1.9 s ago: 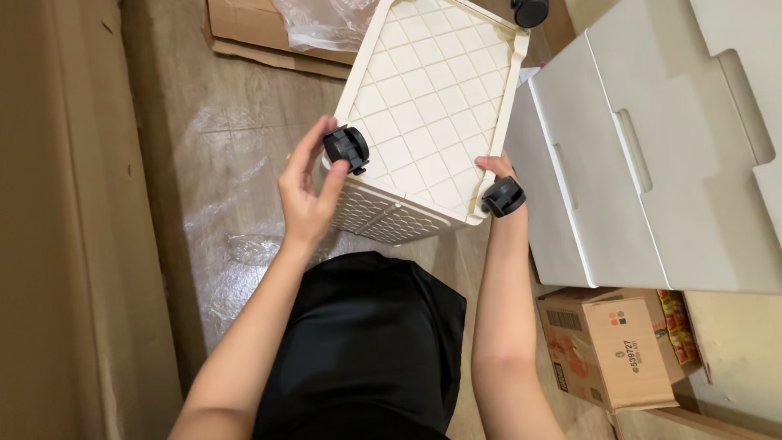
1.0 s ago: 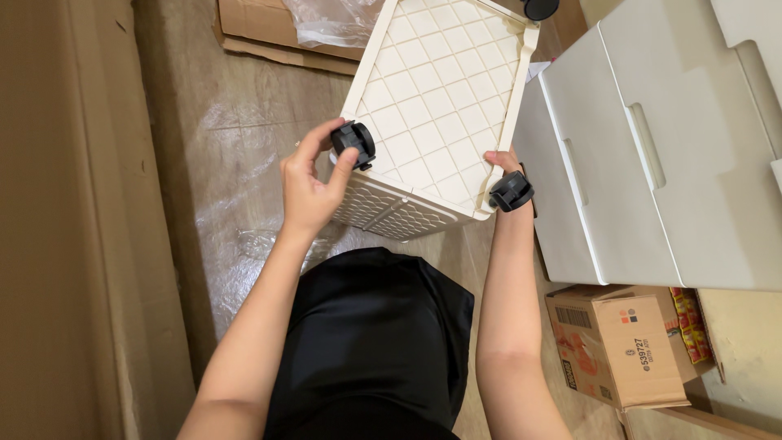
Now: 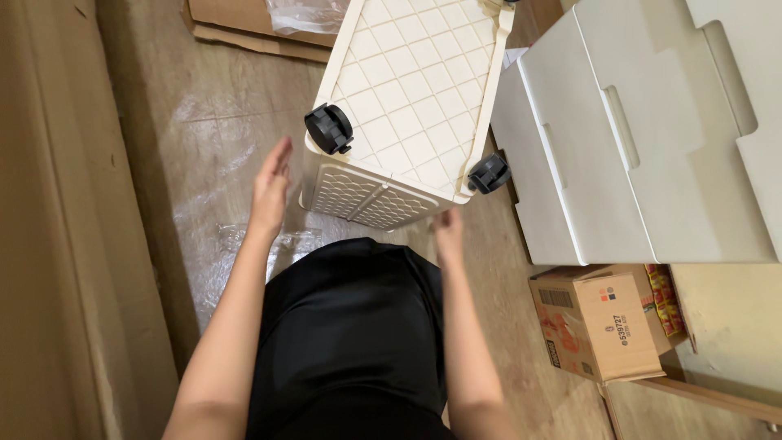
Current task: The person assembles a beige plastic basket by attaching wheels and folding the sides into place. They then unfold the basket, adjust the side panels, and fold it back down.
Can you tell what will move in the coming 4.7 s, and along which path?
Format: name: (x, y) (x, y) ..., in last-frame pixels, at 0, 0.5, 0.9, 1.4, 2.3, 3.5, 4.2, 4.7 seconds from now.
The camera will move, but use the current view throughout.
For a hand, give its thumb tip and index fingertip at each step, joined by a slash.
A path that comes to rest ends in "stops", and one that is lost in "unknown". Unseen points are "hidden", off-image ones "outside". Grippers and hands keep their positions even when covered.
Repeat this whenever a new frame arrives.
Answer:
beige plastic basket with wheels: (407, 110) (412, 106) (412, 123) (404, 93) (392, 100) (389, 118) (392, 128) (410, 152)
left hand: (290, 174)/(286, 135) (331, 193)/(314, 161) (340, 161)/(321, 134) (351, 106)/(323, 64) (347, 109)/(323, 75) (319, 221)/(310, 192) (321, 200)/(318, 190) (324, 147)/(317, 137)
right hand: (433, 214)/(437, 199) (397, 221)/(420, 203) (431, 194)/(448, 181) (440, 137)/(459, 126) (441, 125)/(440, 128) (425, 243)/(431, 220) (440, 222)/(445, 208) (487, 181)/(485, 185)

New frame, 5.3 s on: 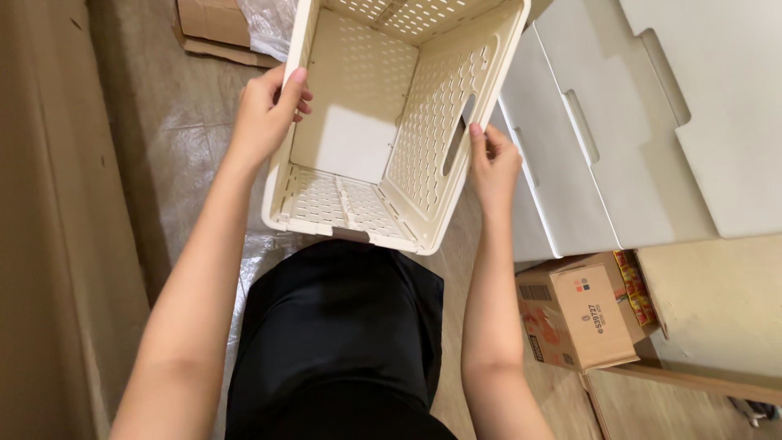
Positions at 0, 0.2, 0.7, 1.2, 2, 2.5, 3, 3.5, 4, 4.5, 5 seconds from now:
beige plastic basket with wheels: (389, 120) (393, 116) (385, 92) (368, 84) (374, 65) (384, 46) (368, 64) (339, 84) (335, 84) (339, 67) (379, 21)
left hand: (302, 71)/(310, 82) (295, 98)/(294, 72) (293, 90)/(294, 66) (286, 27)/(294, 24) (304, 56)/(292, 21) (305, 12)/(283, 8) (283, 38)/(271, 14) (222, 65)/(220, 37) (253, 79)/(259, 63) (267, 56)/(268, 36) outside
right hand: (475, 123)/(474, 120) (464, 152)/(493, 123) (469, 116)/(487, 83) (459, 79)/(471, 57) (432, 106)/(450, 86) (433, 58)/(452, 40) (427, 91)/(436, 76) (382, 154)/(379, 140) (373, 145)/(369, 128) (382, 125)/(376, 107) (401, 66)/(400, 50)

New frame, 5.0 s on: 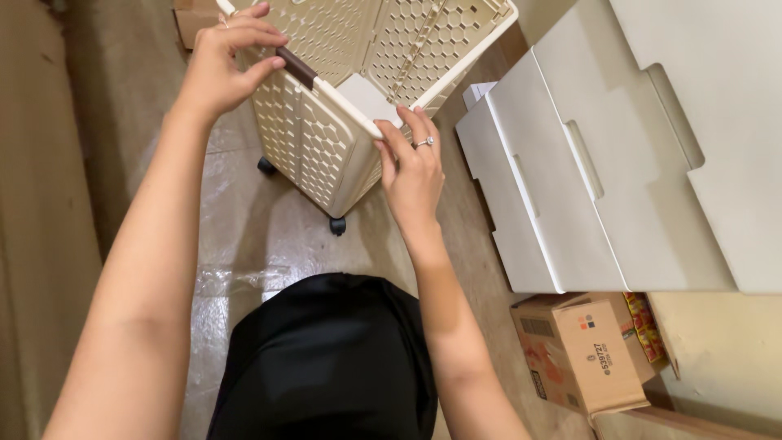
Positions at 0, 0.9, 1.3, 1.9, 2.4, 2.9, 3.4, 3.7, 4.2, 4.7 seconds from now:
beige plastic basket with wheels: (357, 88) (332, 58) (305, 29) (302, 30) (346, 48) (391, 51) (382, 67) (333, 82) (230, 105) (315, 103)
left hand: (276, 66)/(280, 43) (268, 143)/(278, 95) (248, 137)/(238, 72) (177, 48)/(163, 14) (236, 51)/(228, 18) (295, 121)/(250, 55) (288, 159)/(277, 142) (238, 172)/(228, 158) (155, 196)/(150, 183) (217, 188)/(212, 173)
right hand: (380, 139)/(379, 125) (305, 131)/(299, 109) (238, 113)/(244, 88) (462, 19)/(470, 10) (491, 42)/(486, 38) (501, 121)/(496, 114) (440, 157)/(455, 137) (407, 178)/(419, 160) (343, 203)/(359, 175) (388, 193)/(404, 172)

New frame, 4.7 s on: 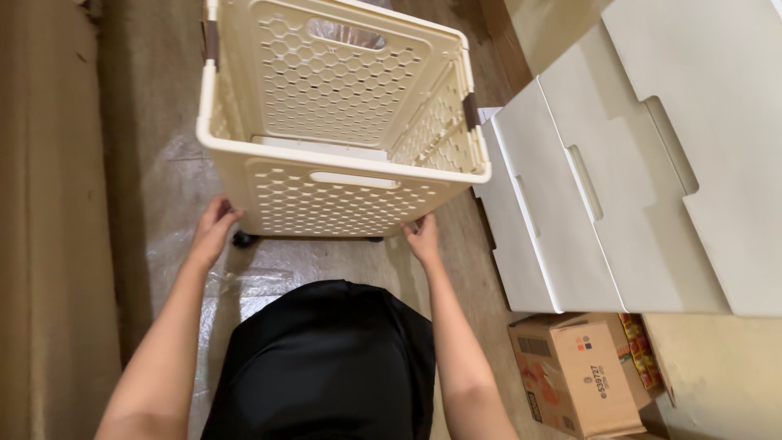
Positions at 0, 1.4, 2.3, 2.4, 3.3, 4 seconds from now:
beige plastic basket with wheels: (340, 137) (359, 164) (350, 172) (340, 175) (371, 156) (388, 105)
left hand: (239, 212)/(236, 197) (273, 178)/(263, 166) (302, 273)/(275, 228) (286, 279)/(268, 240) (310, 233)/(292, 191) (327, 152)/(308, 121)
right hand: (401, 223)/(418, 203) (342, 301)/(362, 276) (399, 257)/(423, 230) (386, 272)/(412, 246) (396, 238)/(416, 228) (408, 172)/(430, 159)

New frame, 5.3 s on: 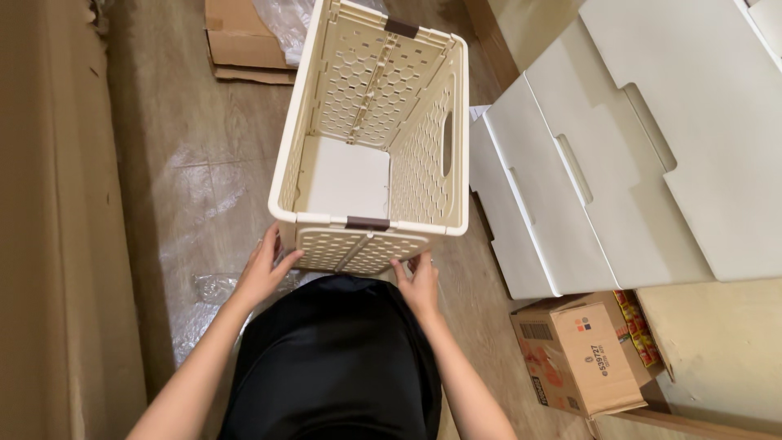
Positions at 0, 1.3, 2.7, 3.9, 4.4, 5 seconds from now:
beige plastic basket with wheels: (369, 159) (381, 100) (334, 86) (365, 85) (355, 82) (345, 70)
left hand: (300, 251)/(281, 219) (309, 152)/(297, 132) (330, 191)/(274, 145) (274, 146)/(262, 127) (264, 139)/(255, 127) (262, 99)/(247, 85)
right hand: (393, 259)/(412, 247) (401, 176)/(422, 160) (446, 116)/(461, 69) (445, 159)/(467, 136) (419, 165)/(433, 151) (423, 111)/(430, 109)

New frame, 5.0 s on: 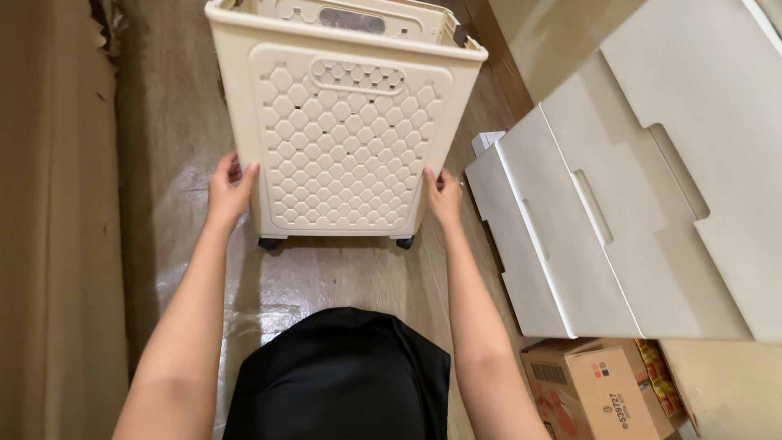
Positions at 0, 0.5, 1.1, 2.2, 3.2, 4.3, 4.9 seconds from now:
beige plastic basket with wheels: (345, 132) (356, 112) (352, 85) (353, 103) (352, 161) (444, 195) (310, 166)
left hand: (257, 165)/(242, 150) (272, 130)/(254, 123) (272, 100)/(255, 94) (268, 132)/(252, 120) (255, 231)/(234, 204) (343, 241)/(334, 213) (201, 198)/(194, 177)
right hand: (426, 170)/(434, 167) (432, 141)/(440, 146) (430, 112)/(443, 117) (432, 149)/(445, 151) (419, 243)/(430, 230) (485, 266)/(516, 243) (389, 249)/(420, 214)

